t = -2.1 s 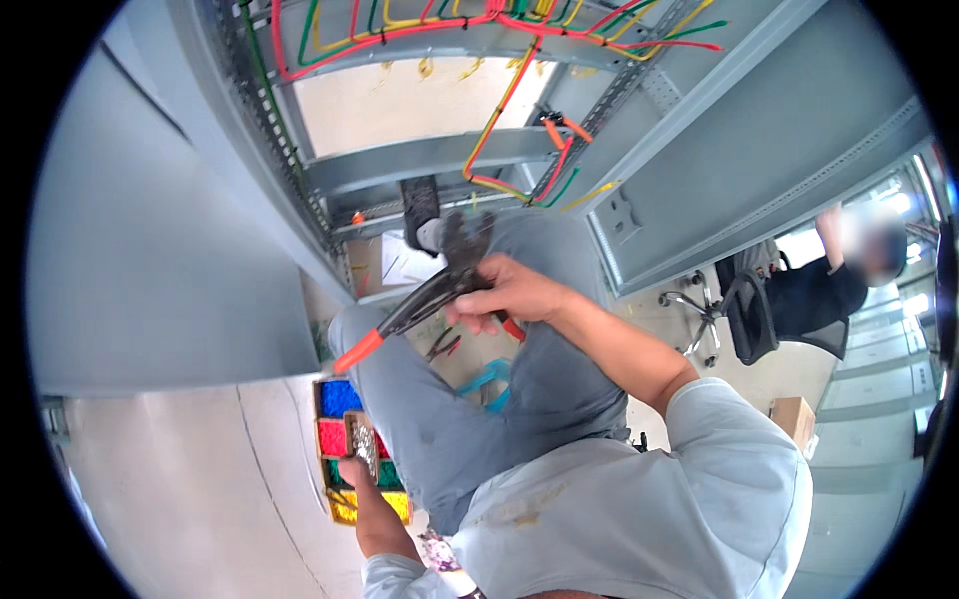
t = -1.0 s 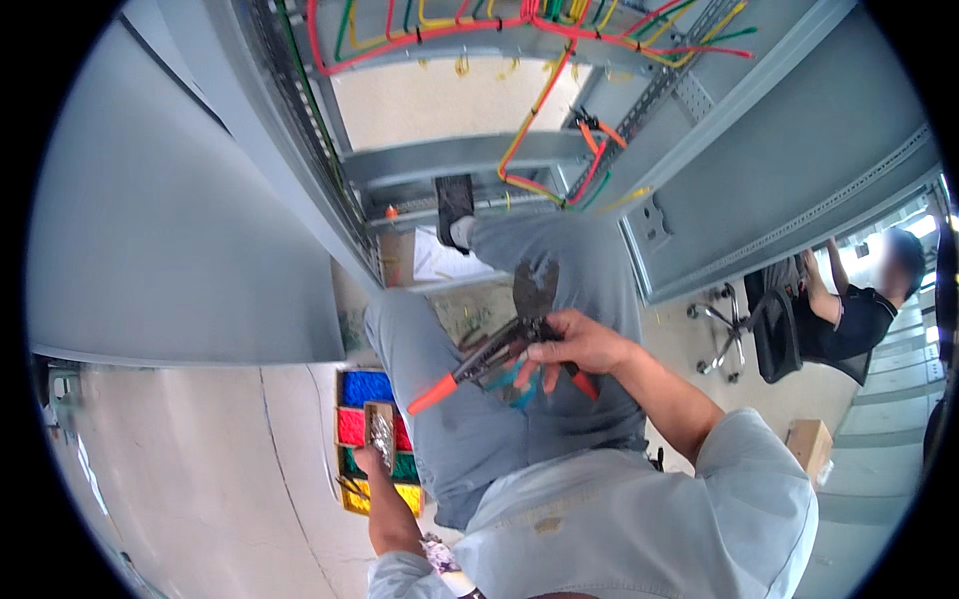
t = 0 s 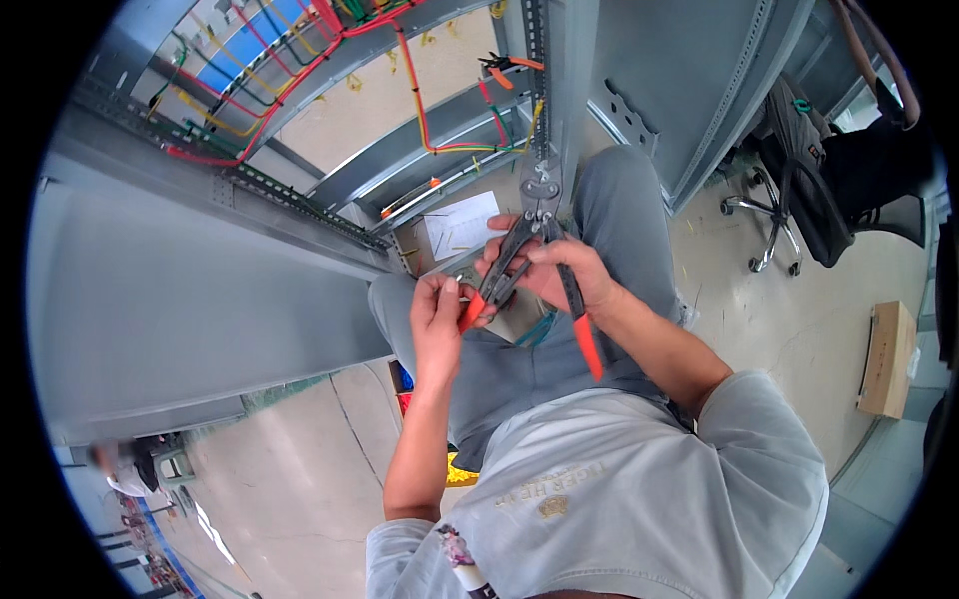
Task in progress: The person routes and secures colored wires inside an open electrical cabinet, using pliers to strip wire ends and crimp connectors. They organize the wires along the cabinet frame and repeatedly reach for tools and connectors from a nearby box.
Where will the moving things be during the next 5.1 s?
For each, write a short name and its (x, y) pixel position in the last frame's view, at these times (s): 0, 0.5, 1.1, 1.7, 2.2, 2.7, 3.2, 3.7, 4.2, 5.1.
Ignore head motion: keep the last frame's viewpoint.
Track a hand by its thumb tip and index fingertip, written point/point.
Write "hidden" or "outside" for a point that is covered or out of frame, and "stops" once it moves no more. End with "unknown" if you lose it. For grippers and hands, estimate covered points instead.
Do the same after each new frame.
black crimping pliers with red handles: (536, 232) (559, 259) (553, 292) (539, 293) (536, 275) (540, 274) (550, 264) (603, 149) (583, 128) (599, 113)
silver ring terminal: (458, 279) (512, 204) (530, 215) (525, 228) (524, 220) (520, 218) (530, 219) (576, 104) (550, 87) (551, 80)
yellow wire: (535, 124) (535, 124) (535, 124) (535, 124) (535, 124) (535, 124) (535, 124) (538, 111) (536, 109) (542, 102)
left hand: (447, 277)/(452, 278) (501, 204)/(504, 201) (507, 229)/(510, 215) (505, 233)/(511, 222) (501, 222)/(508, 214) (514, 224)/(529, 204) (531, 222)/(544, 206) (539, 114)/(538, 105) (534, 116)/(544, 113) (539, 108)/(546, 99)
right hand: (540, 258)/(490, 225) (578, 278)/(512, 274) (589, 318)/(501, 320) (567, 321)/(485, 317) (552, 304)/(491, 303) (534, 302)/(511, 290) (548, 291)/(534, 280) (597, 166)/(591, 148) (583, 148)/(567, 138) (598, 129)/(590, 106)

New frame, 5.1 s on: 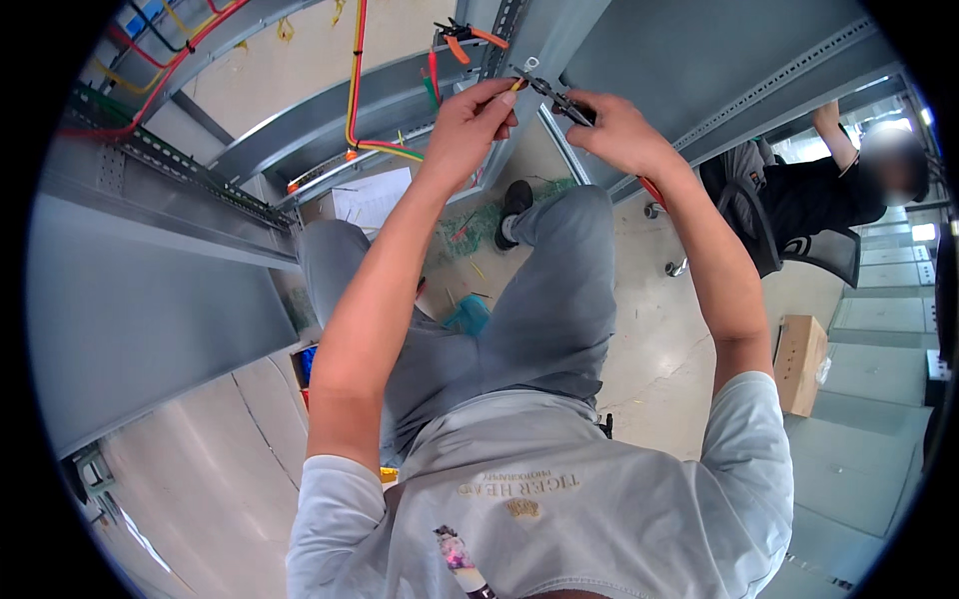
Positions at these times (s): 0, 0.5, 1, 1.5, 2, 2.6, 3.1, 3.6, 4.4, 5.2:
black crimping pliers with red handles: (577, 114) (578, 120) (581, 128) (579, 135) (564, 136) (532, 124) (502, 126) (532, 136) stops
silver ring terminal: (532, 64) (526, 75) (527, 83) (524, 89) (515, 96) (481, 85) (459, 87) (497, 95) (486, 100) (487, 96)
yellow wire: (514, 87) (517, 90) (522, 96) (523, 101) (502, 112) (470, 111) (444, 112) (474, 117) (487, 111) (478, 116)
left hand: (511, 94)/(519, 85) (518, 96)/(523, 89) (527, 101)/(528, 95) (524, 105)/(526, 98) (511, 117)/(488, 91) (598, 196)/(595, 179) (557, 169)/(557, 160) (534, 185)/(531, 178) (490, 113)/(492, 100) (505, 167)/(475, 136)
right hand: (575, 133)/(566, 103) (578, 139)/(576, 116) (577, 146)/(577, 124) (573, 148)/(575, 135) (559, 151)/(563, 141) (523, 136)/(531, 128) (489, 136)/(505, 127) (522, 145)/(529, 145) stops

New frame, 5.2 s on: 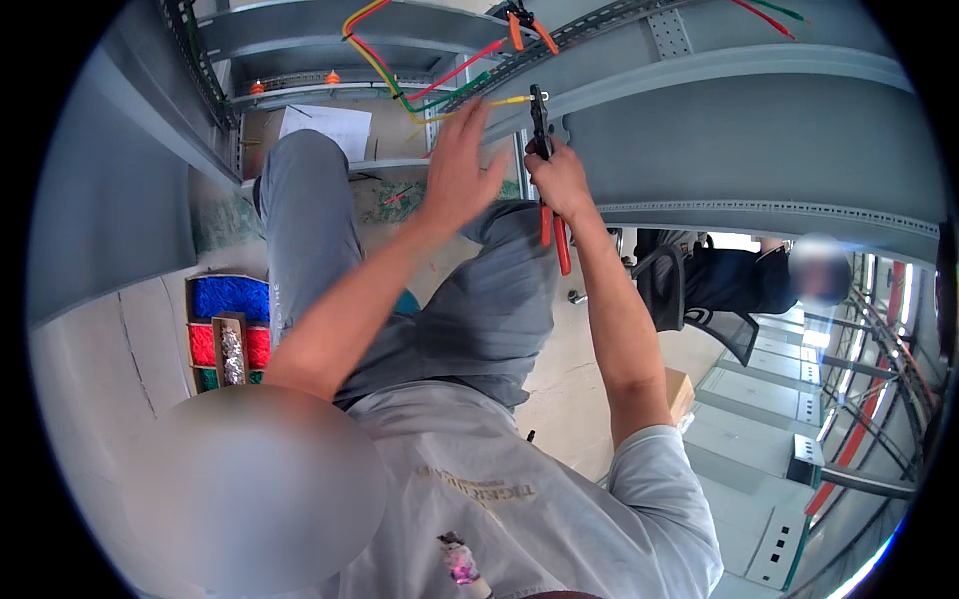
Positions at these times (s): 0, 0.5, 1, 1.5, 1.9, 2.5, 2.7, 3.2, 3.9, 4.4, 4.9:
black crimping pliers with red handles: (544, 147) (526, 149) (486, 135) (533, 141) (577, 167) (449, 279) (421, 276) (422, 259) (434, 256) (451, 338) (477, 333)
silver ring terminal: (544, 96) (525, 95) (497, 88) (559, 100) (575, 100) stops
silver ring terminal: hidden hidden hidden hidden hidden hidden hidden hidden hidden (398, 234) (452, 242)
yellow wire: (502, 102) (480, 103) (447, 92) (526, 99) stops
left hand: (511, 164)/(495, 121) (556, 215)/(545, 204) (509, 214)/(500, 199) (517, 116)/(515, 90) (498, 141)/(496, 110) (239, 355)/(236, 359) (251, 350)/(246, 362) (241, 335)/(241, 349) (213, 334)/(217, 341) (398, 256)/(394, 251) (447, 265)/(437, 259)
right hand: (530, 156)/(531, 151) (508, 151)/(516, 148) (479, 143)/(490, 135) (524, 155)/(534, 138) (577, 188)/(573, 157) (469, 295)/(435, 266) (442, 285)/(409, 262) (432, 281)/(396, 258) (443, 279)/(405, 262) (484, 375)/(396, 379) (501, 369)/(415, 371)

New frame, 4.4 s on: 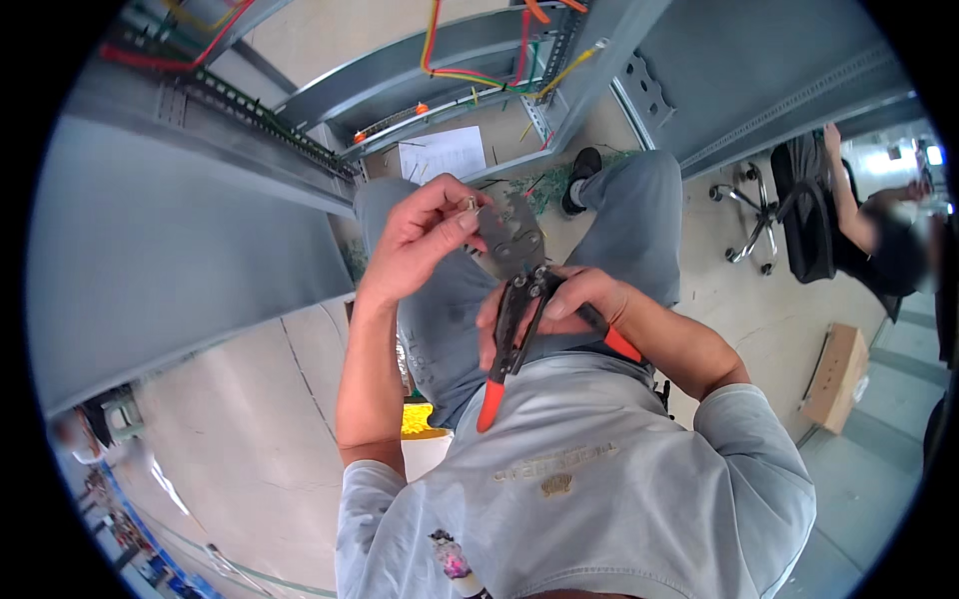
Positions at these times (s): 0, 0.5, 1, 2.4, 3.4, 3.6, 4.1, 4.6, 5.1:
black crimping pliers with red handles: (529, 282) (552, 274) (533, 276) (538, 253) (529, 249) (526, 251) (528, 249) (568, 177) (615, 104)
silver ring terminal: (470, 204) (523, 201) (507, 204) (521, 180) (513, 179) (508, 176) (509, 174) (586, 98) (583, 38)
left hand: (474, 221)/(472, 219) (526, 223)/(511, 218) (504, 224)/(490, 206) (501, 185)/(496, 171) (489, 181)/(507, 164) (501, 181)/(512, 169) (509, 187)/(520, 166) (592, 306)/(529, 222) (532, 73)/(532, 54)
right hand: (563, 313)/(485, 326) (580, 306)/(495, 314) (555, 297)/(486, 317) (552, 286)/(499, 296) (534, 284)/(495, 281) (524, 284)/(493, 279) (523, 280)/(501, 277) (558, 188)/(543, 177) (604, 126)/(608, 102)

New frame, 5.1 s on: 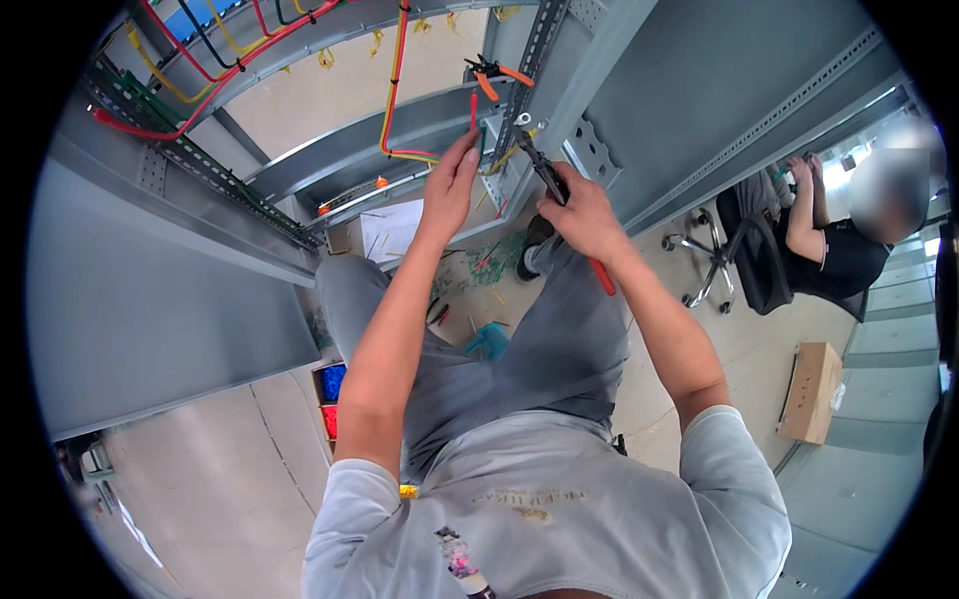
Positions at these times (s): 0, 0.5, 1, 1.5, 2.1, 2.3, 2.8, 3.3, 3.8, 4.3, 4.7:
black crimping pliers with red handles: (553, 181) (566, 156) (574, 155) (577, 156) (578, 162) (583, 163) (562, 168) (539, 178) (520, 176) stops
silver ring terminal: (523, 120) (525, 103) (527, 107) (527, 115) (532, 119) (538, 119) (517, 132) (492, 140) (476, 141) stops
green wire: (472, 145) (502, 134) (502, 134) (507, 138) (503, 140) (509, 143) (493, 158) (461, 177) (453, 172) stops
left hand: (476, 157)/(477, 137) (506, 142)/(515, 133) (509, 141)/(515, 133) (512, 146)/(513, 140) (512, 146)/(514, 141) (515, 146)/(518, 142) (505, 174)/(481, 148) (615, 214)/(609, 196) (535, 227)/(534, 216) (472, 160)/(472, 148) (472, 162)/(472, 148)
right hand: (543, 204)/(548, 179) (561, 183)/(555, 166) (580, 183)/(565, 166) (585, 183)/(583, 163) (587, 181)/(582, 164) (584, 179)/(583, 167) (569, 184)/(571, 169) (549, 194)/(551, 177) (532, 192)/(534, 174) (537, 199)/(541, 173) (536, 200)/(541, 156)

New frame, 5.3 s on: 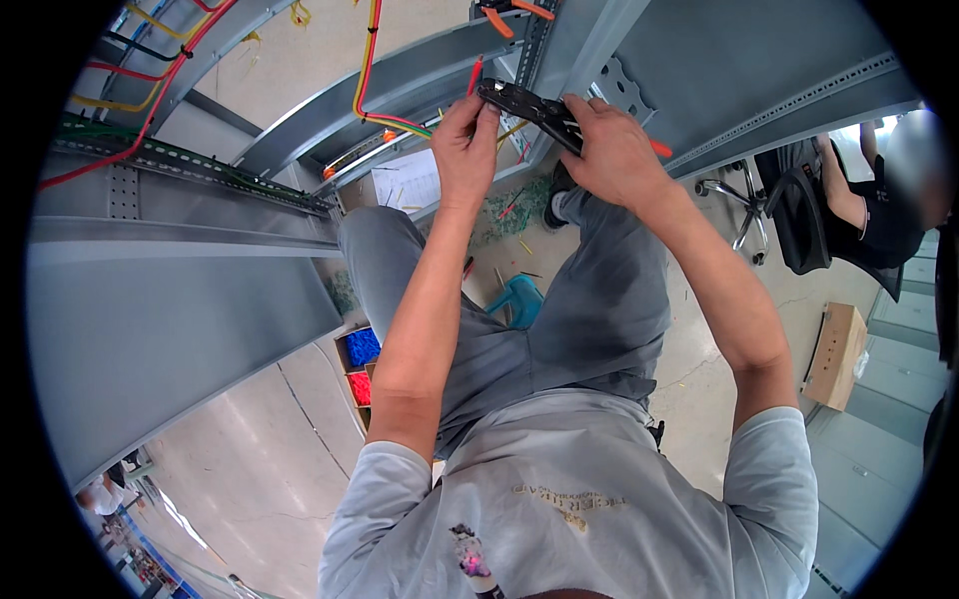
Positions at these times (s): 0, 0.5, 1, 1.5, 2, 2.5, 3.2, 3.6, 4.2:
black crimping pliers with red handles: (559, 123) (559, 121) (564, 120) (559, 125) (546, 120) (577, 100) (589, 98) (653, 104) (643, 273)
silver ring terminal: (498, 87) (495, 84) (500, 83) (493, 85) (489, 75) (516, 61) (522, 70) (501, 61) hidden
green wire: (477, 118) (476, 117) (481, 116) (471, 127) (466, 120) (499, 96) (506, 93) (504, 84) (504, 84)
left hand: (494, 107)/(491, 98) (493, 105)/(491, 101) (496, 108)/(493, 98) (661, 185)/(653, 155) (626, 189)/(626, 177) (508, 86)/(502, 75) (521, 84)/(521, 69) (503, 129)/(487, 102) (403, 373)/(405, 379)
right hand: (567, 152)/(571, 104) (573, 147)/(571, 103) (580, 140)/(578, 112) (572, 145)/(573, 122) (554, 135)/(557, 116) (582, 127)/(580, 88) (605, 119)/(587, 76) (663, 139)/(645, 93) (661, 321)/(622, 285)

